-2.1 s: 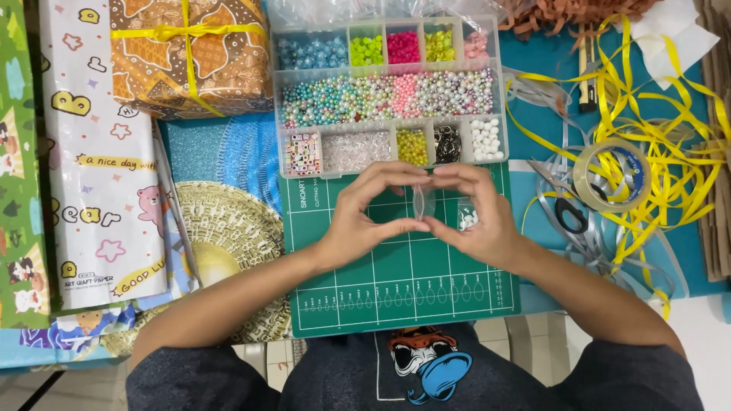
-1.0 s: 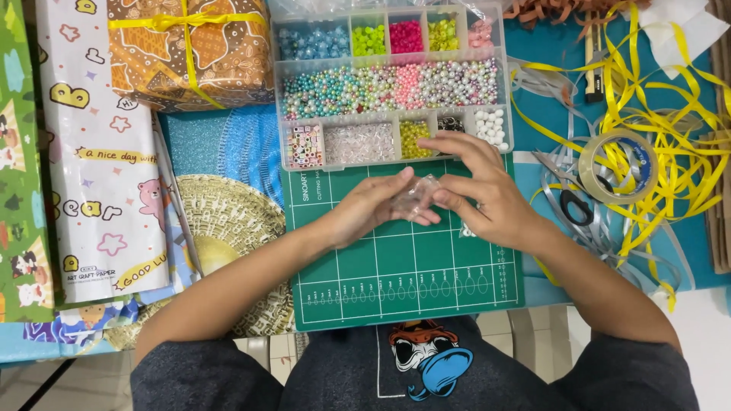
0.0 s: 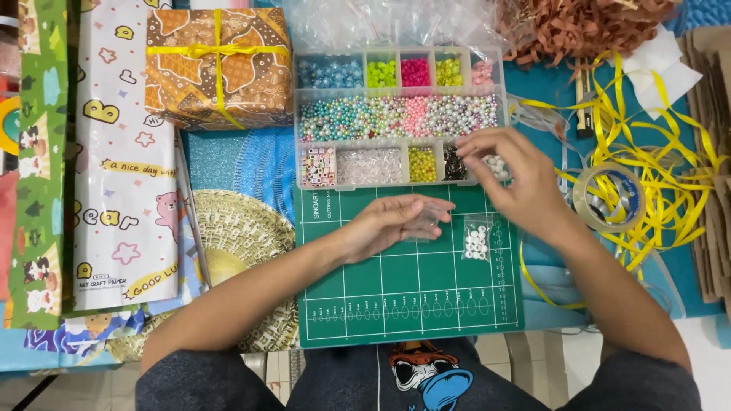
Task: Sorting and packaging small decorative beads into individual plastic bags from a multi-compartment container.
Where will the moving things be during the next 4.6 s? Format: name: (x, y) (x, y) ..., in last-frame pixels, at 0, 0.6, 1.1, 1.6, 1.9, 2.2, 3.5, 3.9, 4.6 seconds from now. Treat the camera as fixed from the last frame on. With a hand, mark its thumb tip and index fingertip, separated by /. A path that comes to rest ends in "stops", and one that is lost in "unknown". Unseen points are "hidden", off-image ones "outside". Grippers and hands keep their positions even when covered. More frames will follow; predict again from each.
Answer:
right hand: (462, 160)/(459, 153) (420, 121)/(420, 117) (350, 111)/(347, 110) (323, 98)/(321, 109) (326, 107)/(325, 115) (329, 102)/(325, 110) (445, 185)/(441, 181) (441, 196)/(434, 189) (442, 198)/(428, 194)

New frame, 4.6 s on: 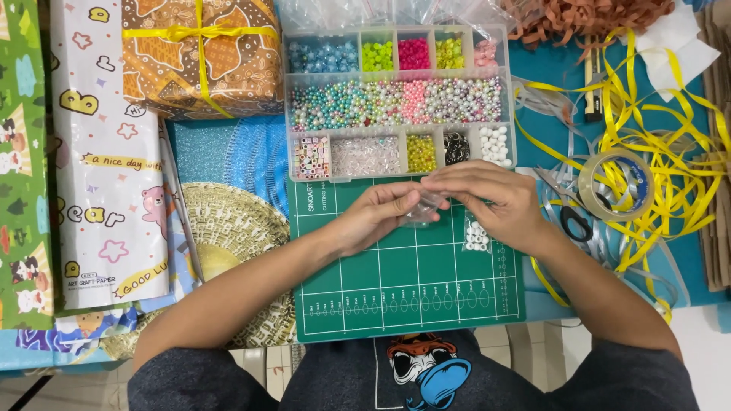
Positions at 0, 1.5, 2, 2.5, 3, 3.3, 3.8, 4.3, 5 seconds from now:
left hand: (418, 191)/(442, 194) (420, 202)/(447, 203) (419, 201)/(445, 204) (422, 208)/(449, 204) (420, 199)/(449, 199) (418, 197)/(446, 197) (421, 204)/(441, 202) (420, 194)/(448, 197) (422, 197)/(451, 201)
right hand: (442, 190)/(427, 187) (403, 130)/(390, 143) (397, 126)/(361, 135) (406, 147)/(410, 143) (367, 129)/(370, 132) (382, 129)/(384, 126) (445, 204)/(433, 193) (390, 143)/(382, 136) (337, 119)/(332, 113)

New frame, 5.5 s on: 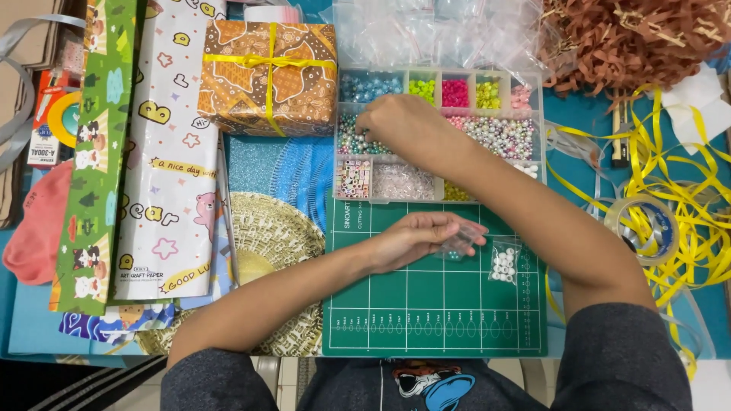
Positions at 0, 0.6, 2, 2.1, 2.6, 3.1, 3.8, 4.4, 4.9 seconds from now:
right hand: (370, 143)/(367, 134) (380, 126)/(368, 125) (485, 218)/(473, 213) (481, 219)/(471, 214) (473, 224)/(464, 213) (478, 225)/(466, 215) (482, 229)/(467, 203) (462, 167)/(450, 153) (392, 129)/(377, 131)

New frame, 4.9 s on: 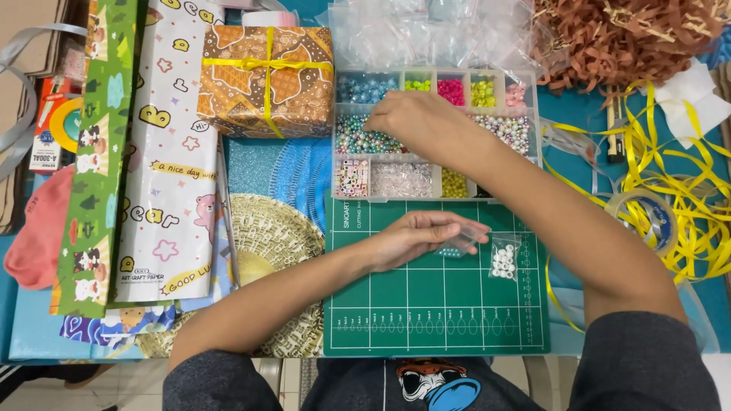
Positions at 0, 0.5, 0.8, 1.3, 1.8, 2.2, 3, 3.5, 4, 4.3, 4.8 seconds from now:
small clear plastic zip bag: (457, 241) (456, 240) (457, 239) (451, 231) (452, 229) (454, 229) (453, 231) (454, 229) (453, 227) (468, 216) (465, 216)
left hand: (458, 226)/(485, 230) (459, 226)/(485, 229) (458, 225)/(485, 227) (450, 209)/(476, 213) (450, 211)/(472, 214) (452, 212)/(475, 214) (455, 216)/(473, 217) (456, 214)/(475, 218) (451, 213)/(470, 213) (450, 228)/(459, 217) (453, 288)/(451, 293)
right hand: (389, 130)/(374, 132) (383, 131)/(380, 130) (388, 119)/(387, 118) (462, 168)/(456, 159) (481, 209)/(467, 203) (486, 207)/(479, 198) (477, 213)/(466, 215) (478, 210)/(482, 190) (472, 218)/(468, 200) (478, 212)/(481, 204) (471, 217)/(474, 211)

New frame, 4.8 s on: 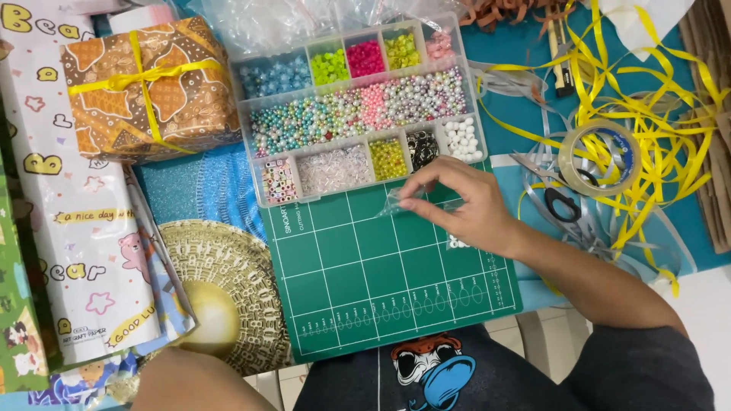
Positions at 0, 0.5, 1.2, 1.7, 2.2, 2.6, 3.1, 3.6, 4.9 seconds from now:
small clear plastic zip bag: (394, 202) (392, 204) (397, 223) (393, 215) (391, 213) stops
left hand: (379, 294)/(379, 299) (369, 383)/(364, 380) (380, 198)/(416, 189) (379, 193)/(415, 192) (375, 191)/(413, 190) (376, 190)/(412, 188) (375, 192)/(410, 190) (376, 199)/(411, 197) (371, 193)/(406, 191)
right hand: (402, 201)/(403, 195) (401, 200)/(402, 194) (403, 196)/(407, 193) (325, 152)/(317, 143) (275, 122)/(266, 126) (277, 117)/(272, 120) (279, 118)/(275, 116) (276, 123)/(267, 115) (360, 155)/(356, 148)

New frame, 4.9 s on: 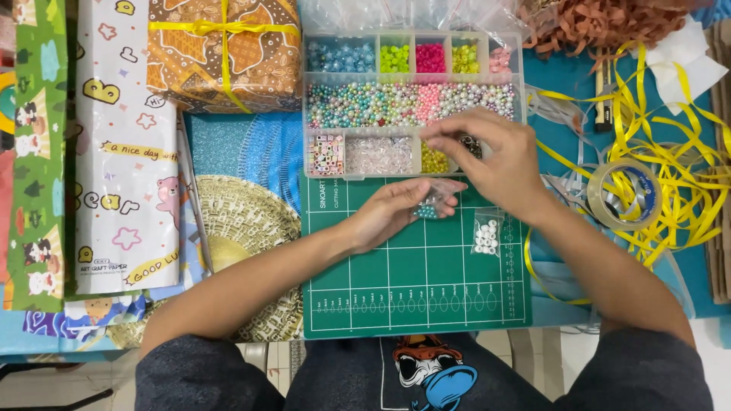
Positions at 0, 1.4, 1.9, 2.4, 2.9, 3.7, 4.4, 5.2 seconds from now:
left hand: (426, 180)/(456, 186) (429, 185)/(455, 189) (435, 188)/(464, 193) (436, 190)/(462, 193) (435, 192)/(462, 193) (435, 192)/(462, 193) (430, 197)/(462, 197) (427, 188)/(459, 191)
right hand: (428, 140)/(426, 133) (460, 183)/(446, 179) (461, 182)/(484, 131) (459, 189)/(471, 142) (464, 194)/(465, 152) (458, 176)/(441, 162) (370, 109)/(354, 92) (418, 138)/(408, 130)

